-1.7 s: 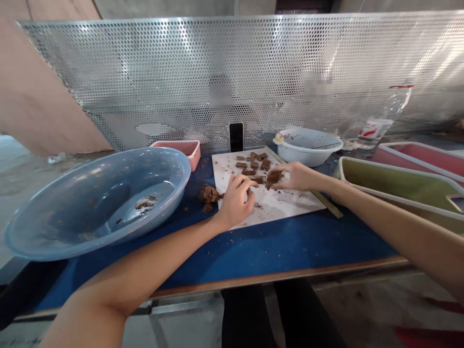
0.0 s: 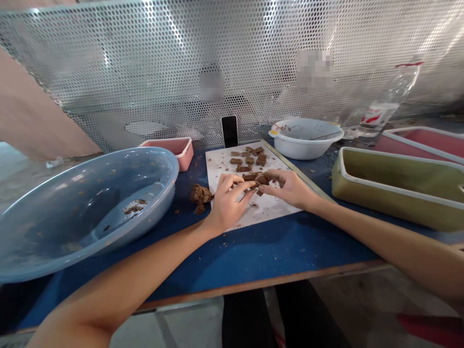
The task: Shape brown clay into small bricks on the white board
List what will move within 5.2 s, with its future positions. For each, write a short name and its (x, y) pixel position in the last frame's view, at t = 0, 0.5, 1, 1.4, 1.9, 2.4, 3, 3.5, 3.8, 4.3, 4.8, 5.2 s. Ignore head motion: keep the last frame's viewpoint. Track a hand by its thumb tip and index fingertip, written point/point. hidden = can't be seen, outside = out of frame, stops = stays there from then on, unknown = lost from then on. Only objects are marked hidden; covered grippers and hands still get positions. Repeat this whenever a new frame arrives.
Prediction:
small brown clay brick: (262, 181) (262, 181) (262, 181) (263, 179) (266, 179) (266, 181) (278, 147) (277, 156) stops
left hand: (256, 190)/(256, 183) (255, 190)/(255, 186) (256, 190)/(255, 186) (246, 186)/(253, 180) (241, 185)/(250, 183) stops
right hand: (258, 188)/(259, 187) (257, 188)/(260, 187) (258, 188)/(260, 187) (259, 187)/(259, 185) (263, 188)/(262, 181) (263, 189)/(260, 169) (271, 154)/(276, 138) (270, 162)/(275, 148) (268, 162)/(275, 153) (268, 163)/(276, 156) (270, 163)/(276, 159) (266, 163)/(277, 158)

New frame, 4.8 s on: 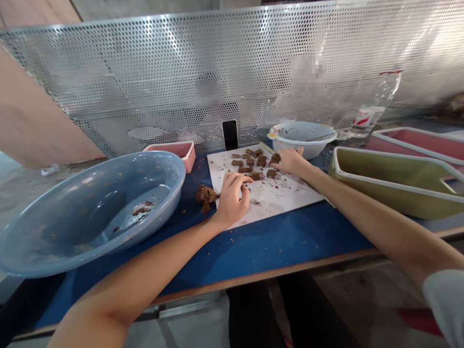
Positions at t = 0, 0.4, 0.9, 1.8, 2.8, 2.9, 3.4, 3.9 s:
small brown clay brick: (276, 159) (276, 158) (276, 159) hidden (259, 190) stops
left hand: (242, 186)/(252, 184) (242, 186)/(252, 184) (243, 186)/(253, 184) (242, 184)/(250, 181) (262, 198)/(256, 181) (261, 199)/(257, 182) (261, 200)/(259, 184) (264, 203)/(259, 183)

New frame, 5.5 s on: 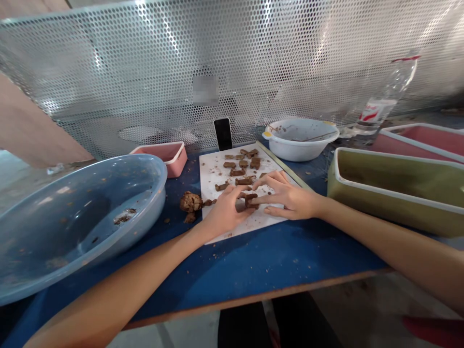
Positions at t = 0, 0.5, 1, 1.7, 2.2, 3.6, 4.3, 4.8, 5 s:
right hand: (264, 211)/(252, 206) (265, 209)/(255, 207) (264, 211)/(251, 207) (265, 207)/(255, 205) (267, 206)/(258, 205) (258, 199)/(256, 196) (265, 213)/(254, 192) (263, 218)/(250, 204) (263, 218)/(251, 203)

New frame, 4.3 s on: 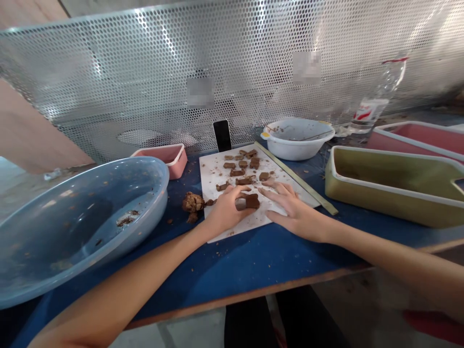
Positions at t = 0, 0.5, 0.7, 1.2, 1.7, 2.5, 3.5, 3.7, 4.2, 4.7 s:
left hand: (256, 210)/(251, 189) (256, 210)/(252, 190) (256, 210)/(252, 190) (256, 209)/(252, 190) (256, 209)/(251, 190) (257, 211)/(251, 190) (256, 212)/(250, 188) (256, 212)/(250, 188) (256, 211)/(250, 187) (246, 192)/(239, 177)
right hand: (266, 210)/(254, 191) (264, 216)/(251, 203) (264, 216)/(252, 202) (263, 215)/(251, 203) (264, 205)/(258, 198) (268, 195)/(262, 195) (259, 206)/(255, 191) (259, 211)/(253, 195) (256, 211)/(252, 199) (255, 209)/(253, 200)

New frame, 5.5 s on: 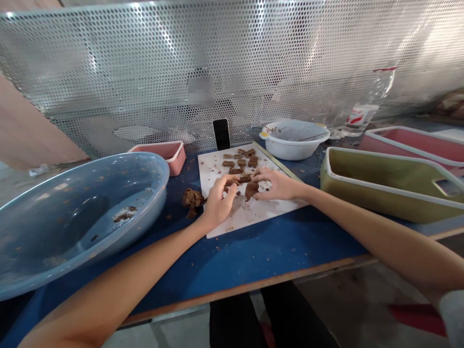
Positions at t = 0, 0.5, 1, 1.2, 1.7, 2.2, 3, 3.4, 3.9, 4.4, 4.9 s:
small brown clay brick: (252, 189) (256, 176) (254, 178) (253, 177) (254, 177) (253, 176) (253, 176) (253, 177) (251, 180) (246, 189) (246, 189)
left hand: (236, 183)/(239, 180) (246, 188)/(244, 188) (245, 187)/(243, 189) (242, 186)/(241, 190) (240, 184)/(236, 196) (237, 182)/(237, 198) (243, 193)/(238, 197) (242, 185)/(238, 199) (251, 191)/(238, 182) (256, 197)/(240, 184) (255, 197)/(241, 185)
right hand: (252, 198)/(250, 189) (250, 185)/(252, 184) (250, 185)/(251, 186) (252, 179)/(252, 183) (253, 176)/(252, 181) (252, 173)/(250, 180) (253, 171)/(251, 180) (253, 171)/(252, 179) (251, 174)/(252, 184) (245, 185)/(249, 195) (245, 187)/(248, 197)

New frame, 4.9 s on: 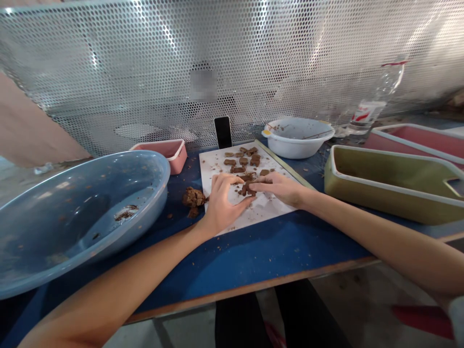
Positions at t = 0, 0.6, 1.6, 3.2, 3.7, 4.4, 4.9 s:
small brown clay brick: (248, 189) (248, 188) (249, 187) (271, 144) (272, 154) (270, 158) (270, 157)
left hand: (258, 196)/(243, 184) (257, 196)/(244, 184) (258, 198)/(246, 185) (237, 187)/(238, 182) stops
right hand: (247, 186)/(250, 196) (247, 188)/(248, 195) (248, 188)/(248, 194) (265, 150)/(274, 152) (264, 161)/(273, 158) stops

